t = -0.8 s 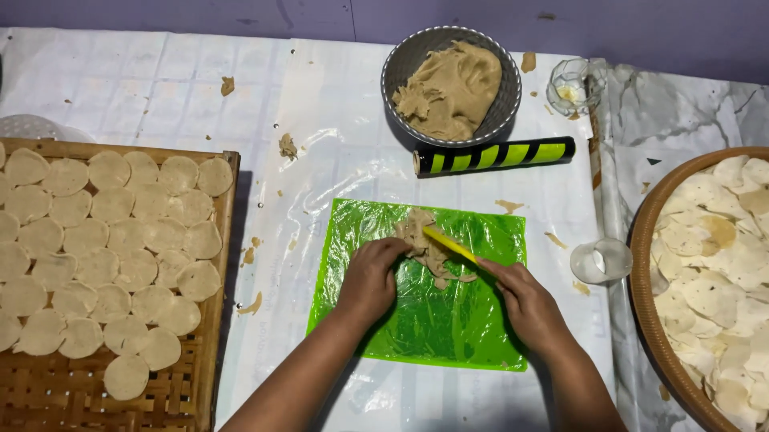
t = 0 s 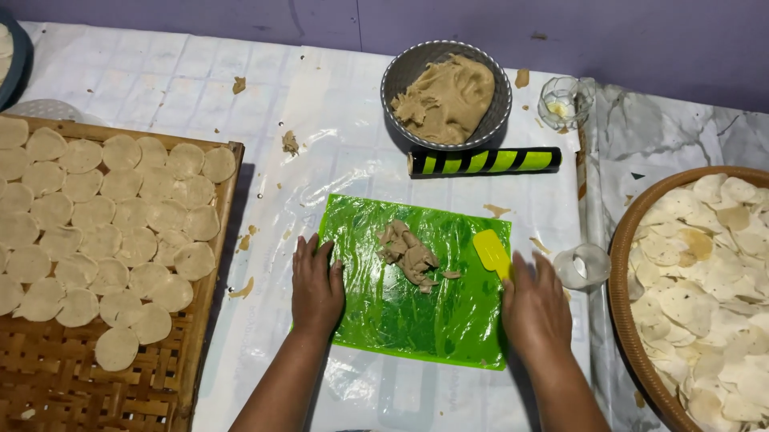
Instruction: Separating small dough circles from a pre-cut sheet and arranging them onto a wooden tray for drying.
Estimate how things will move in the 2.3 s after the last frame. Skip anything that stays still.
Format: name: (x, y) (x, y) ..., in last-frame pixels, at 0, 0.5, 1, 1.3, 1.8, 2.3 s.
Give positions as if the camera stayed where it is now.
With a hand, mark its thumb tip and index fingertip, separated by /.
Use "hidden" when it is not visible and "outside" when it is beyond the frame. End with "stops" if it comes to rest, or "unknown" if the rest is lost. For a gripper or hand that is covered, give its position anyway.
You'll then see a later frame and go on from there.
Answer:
black and green striped rolling pin: (484, 161) (478, 177) (432, 240) (440, 251) (430, 273) (430, 264)
small lump of tan dough: (410, 254) (410, 254) (410, 254) (419, 260) (420, 258) (426, 253)
left hand: (338, 262)/(331, 243) (327, 256)/(322, 236) (387, 195)/(385, 167) (391, 238)/(389, 209) (403, 268)/(404, 238) (401, 238)/(403, 212)
right hand: (509, 283)/(517, 255) (499, 188)/(499, 161) (444, 253)/(450, 222) (451, 264)/(462, 231) (436, 286)/(462, 246) (448, 250)/(479, 225)

